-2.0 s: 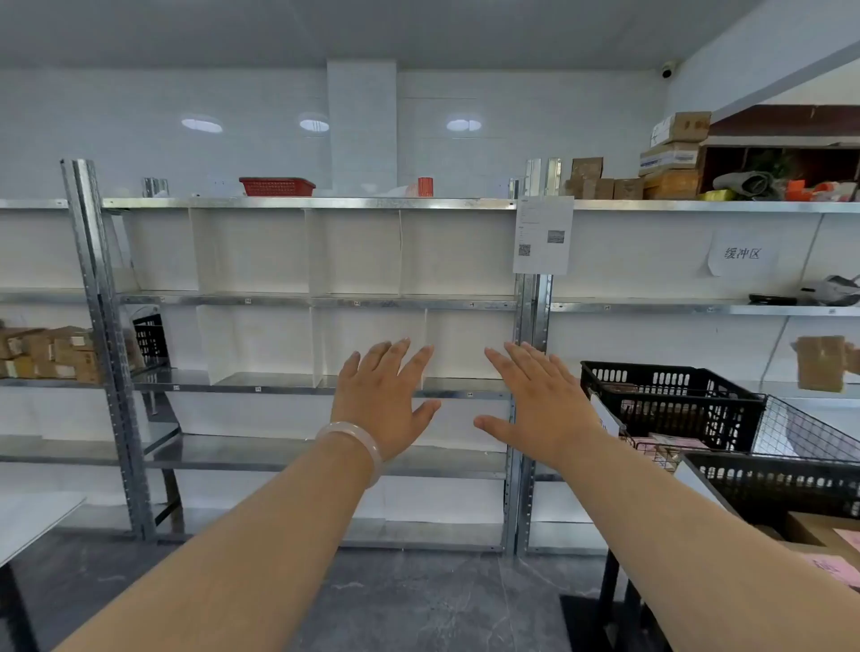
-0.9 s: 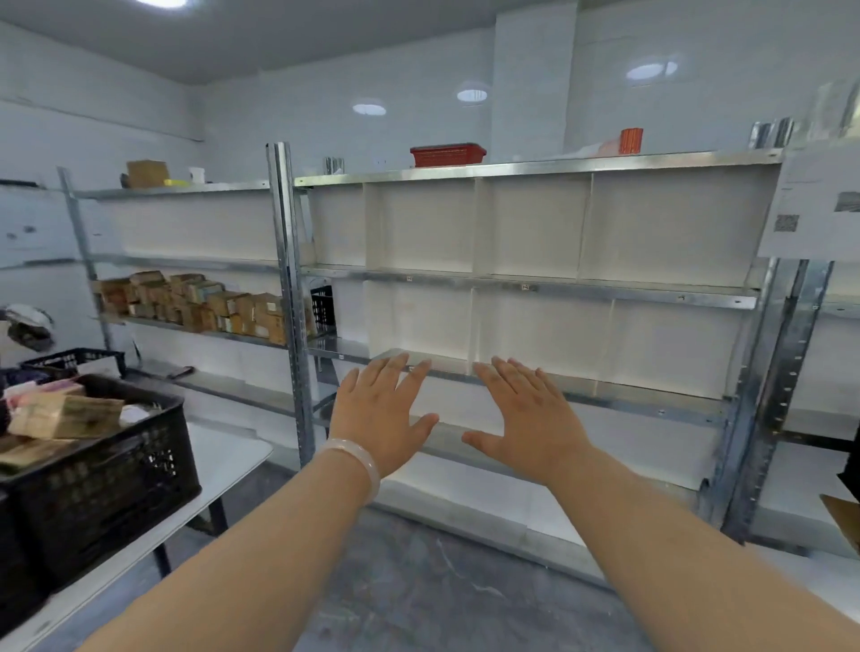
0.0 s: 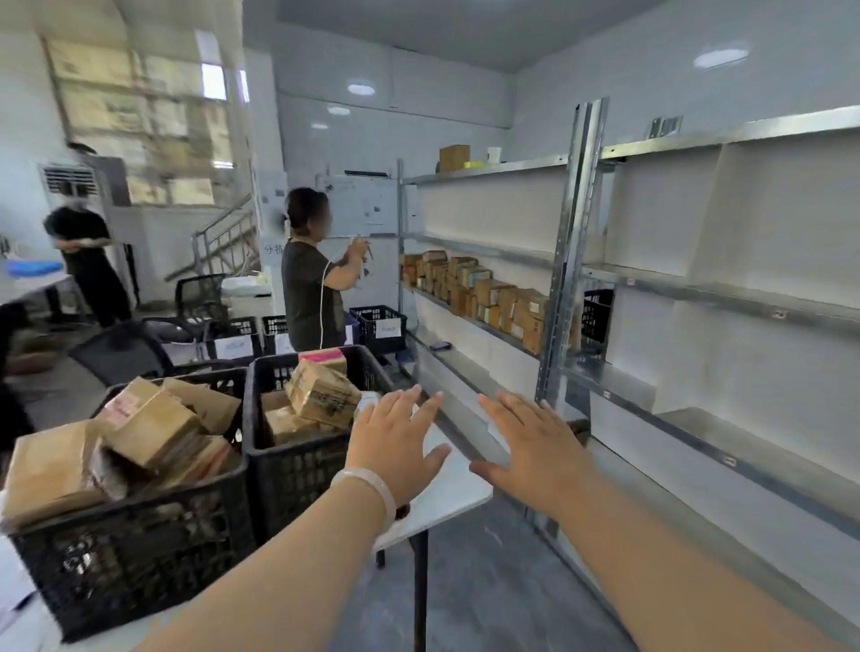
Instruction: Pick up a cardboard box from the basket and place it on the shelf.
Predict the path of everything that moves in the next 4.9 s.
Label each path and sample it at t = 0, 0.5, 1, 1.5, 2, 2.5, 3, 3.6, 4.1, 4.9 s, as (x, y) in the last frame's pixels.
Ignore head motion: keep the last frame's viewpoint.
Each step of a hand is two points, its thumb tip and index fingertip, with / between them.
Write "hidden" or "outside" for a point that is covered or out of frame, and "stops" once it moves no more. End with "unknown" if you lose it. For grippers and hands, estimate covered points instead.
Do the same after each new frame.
brown cardboard box with printed tape, marked 2-4: (322, 395) (322, 395) (322, 395) (321, 381) (330, 345) (327, 337) (323, 337) (339, 360) (339, 349) (533, 349)
left hand: (450, 438)/(438, 383) (368, 407)/(354, 376) (327, 373)/(316, 363) (309, 371)/(298, 356) (317, 346)/(310, 340) (333, 345)/(307, 337) (324, 342)/(294, 340) (329, 351)/(310, 324) (331, 339)/(324, 331) (531, 370)/(519, 324)
right hand: (469, 455)/(482, 388) (397, 403)/(405, 370) (343, 390)/(345, 375) (353, 368)/(345, 375) (349, 338)/(353, 339) (342, 341)/(337, 328) (344, 339)/(365, 337) (346, 335)/(349, 318) (353, 335)/(369, 309) (542, 378)/(565, 341)

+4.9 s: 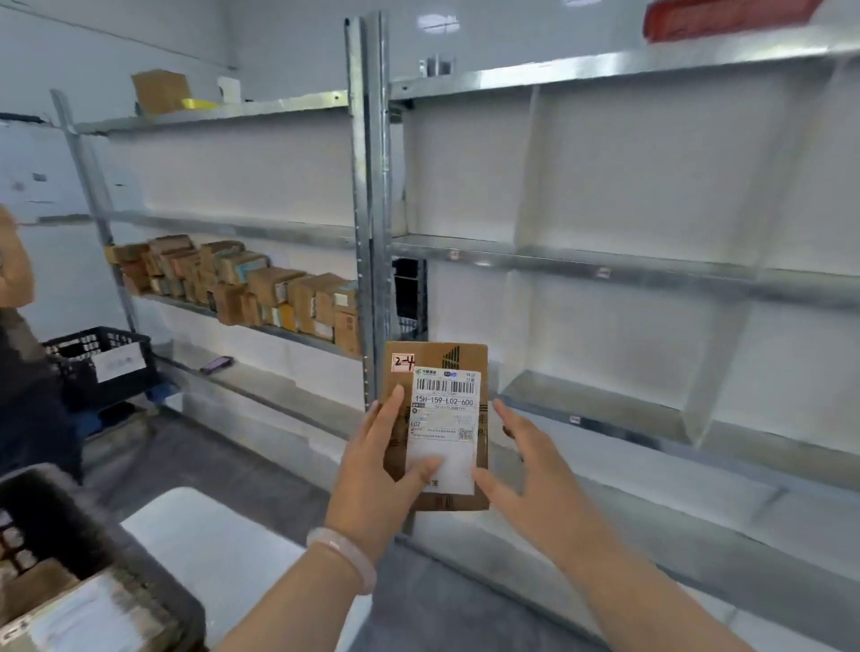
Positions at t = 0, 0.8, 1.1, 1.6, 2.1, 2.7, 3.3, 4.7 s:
brown cardboard box with printed tape, marked 2-4: (437, 425) outside outside outside outside outside outside outside
left hand: (436, 456)/(402, 387) outside outside outside outside outside outside outside
right hand: (466, 471)/(492, 400) outside outside outside outside outside outside outside

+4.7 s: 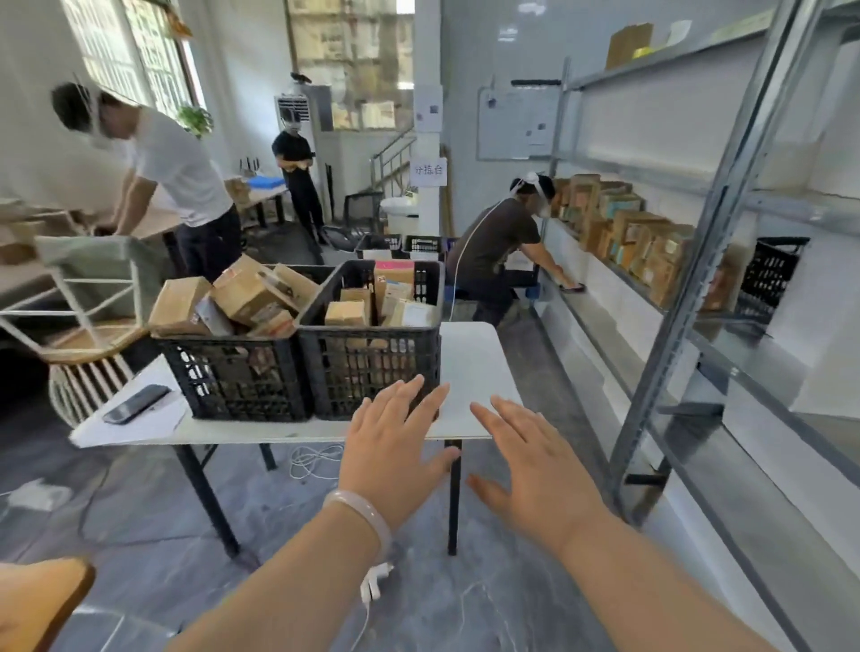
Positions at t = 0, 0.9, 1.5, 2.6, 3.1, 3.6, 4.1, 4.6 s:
cardboard box with pink tape, marked 2-3: (394, 282) (394, 282) (394, 282) (418, 255) (529, 287) (759, 416) outside outside
left hand: (457, 441)/(441, 377) (390, 306)/(382, 278) (381, 289)/(367, 271) (402, 244)/(392, 216) (493, 278)/(493, 236) (685, 386)/(701, 315) outside outside
right hand: (466, 472)/(474, 399) (403, 309)/(403, 281) (402, 282)/(418, 268) (420, 247)/(434, 222) (510, 263)/(531, 237) (699, 401)/(756, 357) outside outside

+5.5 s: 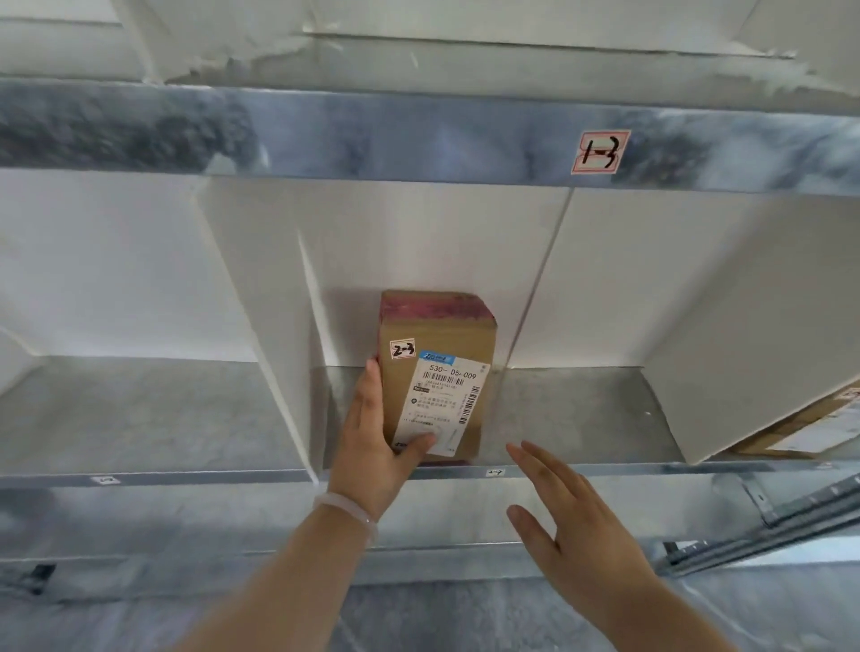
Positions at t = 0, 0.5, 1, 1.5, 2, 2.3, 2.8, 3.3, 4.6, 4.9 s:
left hand: (432, 433)/(370, 355) (425, 449)/(359, 376) (326, 619)/(270, 543) unknown
right hand: (518, 514)/(511, 446) (504, 521)/(492, 455) (383, 645)/(362, 539) unknown

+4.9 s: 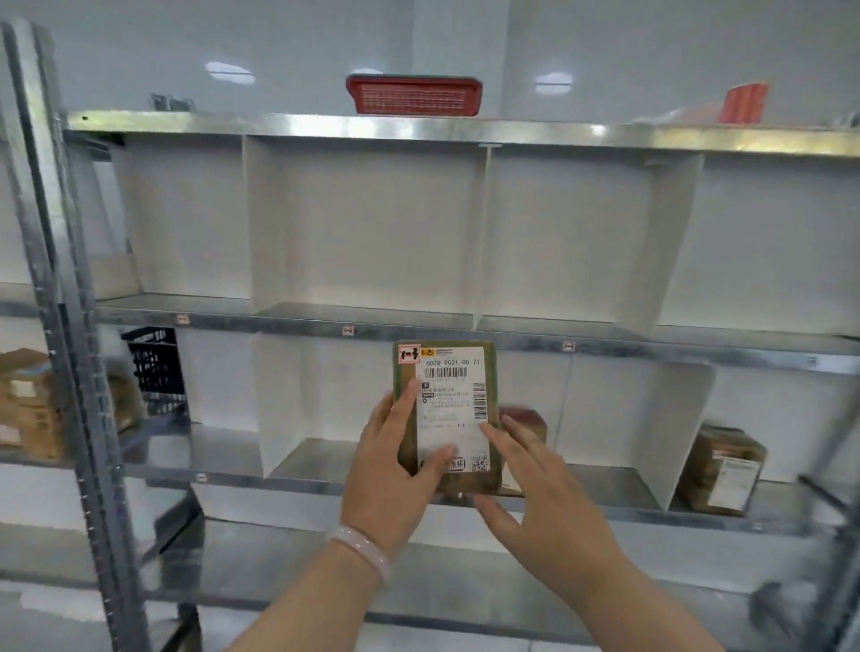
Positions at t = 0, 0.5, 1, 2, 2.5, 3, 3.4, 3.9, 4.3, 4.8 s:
olive-taped cardboard box, marked 1-3: (447, 415) (527, 324) (534, 294) (523, 294) stops
left hand: (449, 447)/(414, 378) (527, 346)/(509, 293) (534, 309)/(523, 267) (529, 319)/(515, 278) (434, 386)/(414, 353) (139, 525)/(85, 475) outside unknown
right hand: (469, 499)/(487, 425) (539, 399)/(552, 349) (542, 347)/(552, 309) (554, 347)/(558, 312) (461, 389)/(459, 348) (189, 522)/(165, 452) outside unknown

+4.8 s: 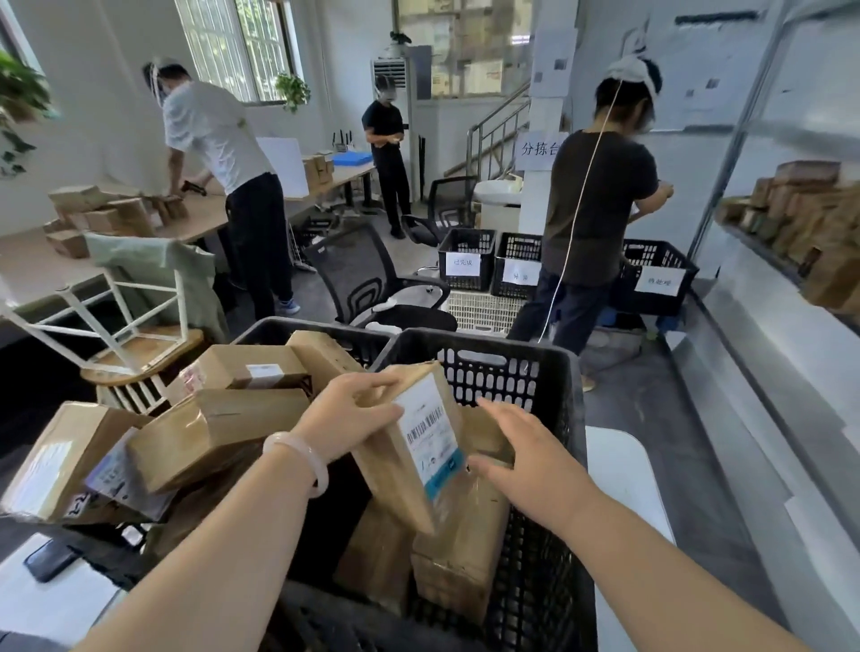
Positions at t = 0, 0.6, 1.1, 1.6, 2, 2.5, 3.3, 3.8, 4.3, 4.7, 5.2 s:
cardboard box with teal-striped label, marked 2-2: (408, 444) (473, 374) (486, 420) (553, 404) outside hidden hidden hidden hidden hidden hidden
left hand: (402, 407)/(401, 379) (418, 385)/(407, 359) (469, 429)/(438, 359) (536, 415)/(495, 334) (818, 579)/(841, 461) unknown
right hand: (465, 454)/(477, 390) (506, 382)/(526, 376) (528, 385)/(556, 351) (569, 421)/(636, 358) outside unknown

